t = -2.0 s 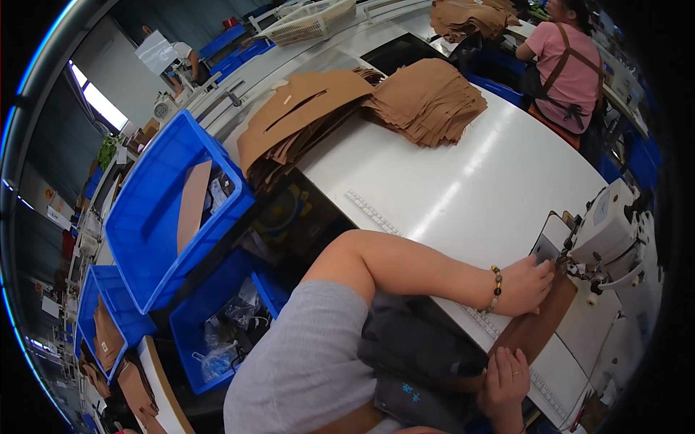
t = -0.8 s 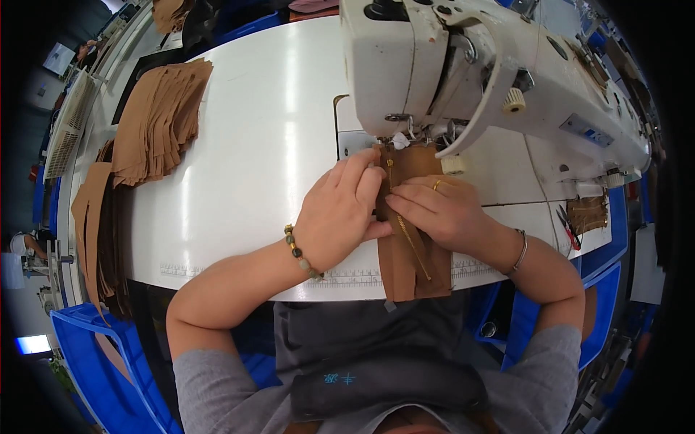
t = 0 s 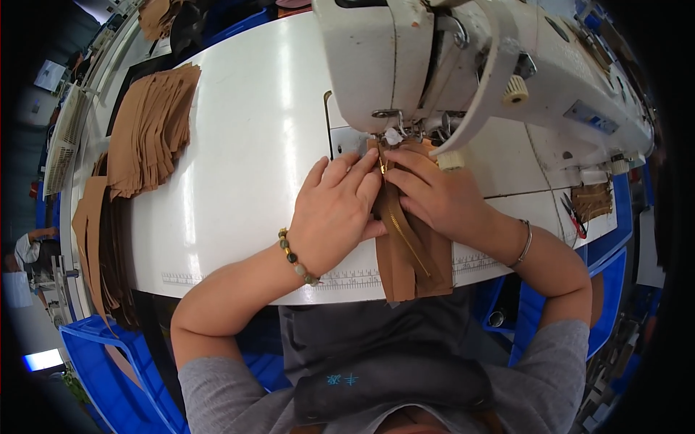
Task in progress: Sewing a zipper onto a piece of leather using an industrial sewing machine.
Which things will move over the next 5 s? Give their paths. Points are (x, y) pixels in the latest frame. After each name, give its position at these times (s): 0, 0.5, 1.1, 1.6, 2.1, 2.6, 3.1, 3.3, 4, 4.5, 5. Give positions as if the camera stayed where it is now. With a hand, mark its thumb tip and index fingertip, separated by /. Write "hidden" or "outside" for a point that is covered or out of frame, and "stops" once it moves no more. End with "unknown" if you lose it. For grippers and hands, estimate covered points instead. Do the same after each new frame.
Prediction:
brown lining strip with gold zipper: (412, 228) (413, 233) (415, 233) (417, 227) (418, 209) (418, 214) (421, 220) (421, 220) (414, 219) (395, 253) (404, 256)
brown leather panel with slot: (91, 233) (91, 233) (91, 233) (91, 233) (91, 233) (91, 233) (91, 233) (91, 233) (246, 248) (364, 275) (371, 278)
left hand: (373, 224)/(377, 170) (374, 231)/(378, 173) (386, 229)/(384, 165) (387, 230)/(393, 171) (381, 258)/(397, 227) (386, 283)/(400, 243) (363, 307)/(359, 275) (152, 247)/(129, 233) (260, 294)/(271, 232) (376, 219)/(386, 165) (381, 207)/(383, 158)
right hand: (399, 203)/(391, 175) (402, 216)/(392, 176) (407, 211)/(396, 168) (412, 204)/(403, 166) (411, 299)/(399, 286) (419, 297)/(412, 281) (404, 227)/(394, 167) (406, 227)/(396, 166) (394, 241)/(391, 174) (398, 224)/(394, 184) (401, 231)/(398, 177)

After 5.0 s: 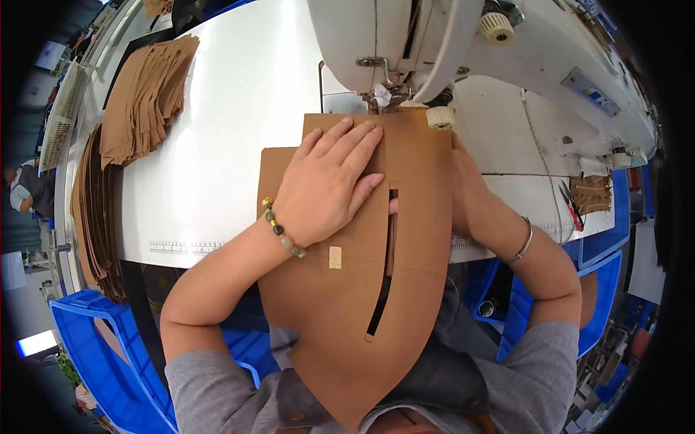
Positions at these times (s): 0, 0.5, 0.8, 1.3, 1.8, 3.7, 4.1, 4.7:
brown lining strip with gold zipper: (393, 230) (387, 223) (385, 183) (386, 185) (386, 186) (388, 188) stops
brown leather panel with slot: (358, 252) (353, 228) (351, 197) (350, 195) (350, 192) stops
left hand: (372, 176)/(376, 126) (363, 143)/(361, 107) (353, 112)/(347, 81) (365, 174)/(362, 122) (364, 175)/(365, 123) (372, 174)/(372, 128) stops

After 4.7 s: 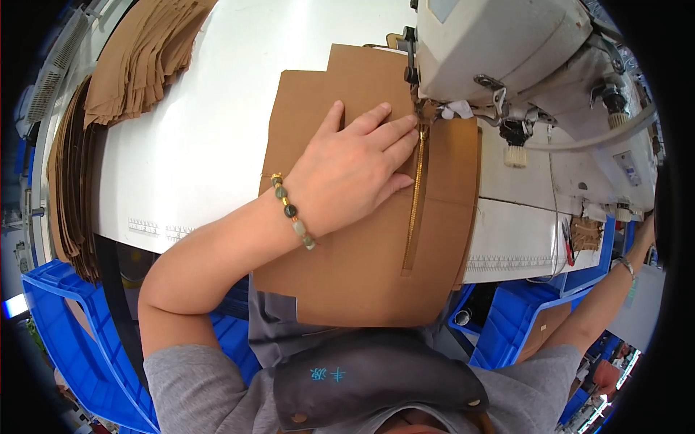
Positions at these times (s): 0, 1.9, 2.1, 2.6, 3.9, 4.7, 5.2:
brown lining strip with gold zipper: (418, 197) hidden (413, 193) (413, 197) (414, 183) (417, 179) (418, 238)
brown leather panel with slot: (369, 190) hidden (376, 189) (377, 195) (376, 179) (381, 169) (388, 173)
right hand: (655, 199)/(649, 198) (513, 132)/(512, 124) (503, 109)/(492, 103) (433, 168)/(424, 149) (422, 168)/(431, 135) (446, 181)/(458, 169) (427, 255)/(438, 245)

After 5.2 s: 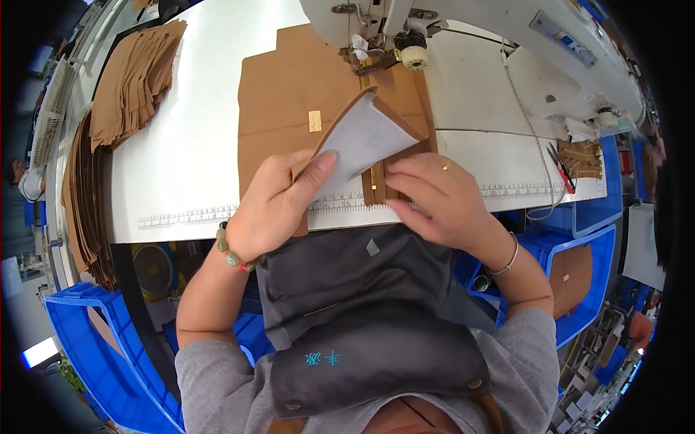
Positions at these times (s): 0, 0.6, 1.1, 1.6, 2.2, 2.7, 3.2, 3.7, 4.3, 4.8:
brown lining strip with gold zipper: (382, 179) (388, 164) (373, 134) (371, 136) (370, 134) (370, 135) (370, 128) (368, 101) (366, 95) (365, 91)
brown leather panel with slot: (331, 122) (327, 123) (336, 125) (336, 126) (336, 125) (336, 127) (334, 119) (332, 89) (334, 81) (333, 75)
left hand: (335, 154)/(336, 167) (327, 153)/(336, 161) (341, 237)/(374, 196) (346, 234)/(372, 196) (363, 232)/(370, 198) (366, 206)/(362, 131) (365, 194)/(361, 120) (360, 152)/(356, 86) (358, 164)/(358, 128) (359, 159)/(361, 118)
right hand: (397, 195)/(403, 181) (386, 205)/(382, 191) (399, 234)/(386, 215) (398, 239)/(386, 222) (393, 214)/(395, 199) (385, 196)/(386, 150) (385, 189)/(381, 123) (382, 172)/(377, 108) (385, 165)/(380, 126) (382, 159)/(378, 117)

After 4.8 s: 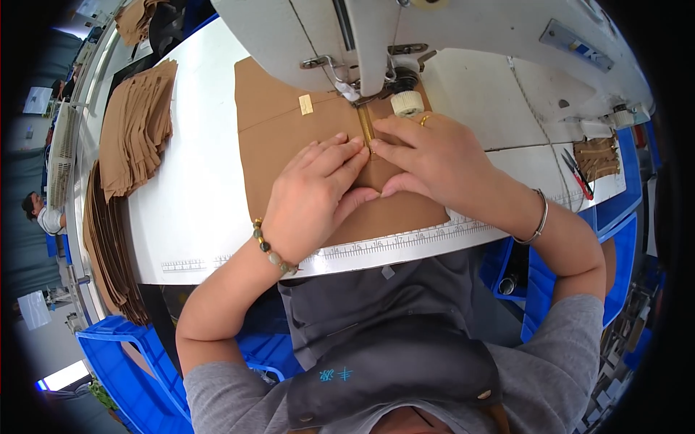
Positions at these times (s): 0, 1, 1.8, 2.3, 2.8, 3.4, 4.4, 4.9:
brown lining strip with gold zipper: (365, 122) (362, 112) hidden hidden hidden hidden (432, 146) (433, 147)
brown leather panel with slot: (329, 109) (322, 98) (318, 102) (315, 97) (316, 96) (315, 95) (424, 89) (424, 92)
left hand: (367, 195)/(364, 152) (365, 165)/(355, 122) (370, 171)/(358, 122) (369, 161)/(354, 118) (370, 160)/(356, 117) (367, 156)/(356, 116) (340, 145)/(339, 110) (364, 164)/(365, 139)
right hand: (390, 191)/(382, 148) (385, 165)/(370, 120) (381, 153)/(384, 124) (382, 147)/(378, 116) (382, 144)/(375, 112) (382, 141)/(378, 112) (385, 252)/(373, 201) unknown

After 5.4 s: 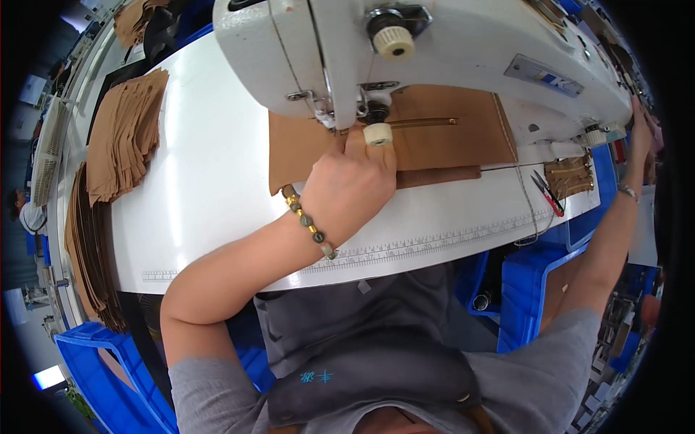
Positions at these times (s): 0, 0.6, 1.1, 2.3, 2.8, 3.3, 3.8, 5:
brown lining strip with gold zipper: (424, 168) (429, 181) (421, 203) (427, 210) (440, 178) (408, 158) (355, 171) hidden
brown leather panel with slot: (407, 117) (415, 123) (404, 127) (416, 163) (428, 159) (391, 139) (380, 125) (359, 129)
left hand: (362, 164)/(374, 136) (362, 155)/(375, 128) (368, 172)/(378, 142) (352, 184)/(376, 165) (360, 192)/(384, 159) (353, 188)/(361, 156) (315, 164)/(338, 146) (323, 102)/(323, 81)
right hand: (634, 103)/(631, 97) (551, 212)/(549, 193) unknown

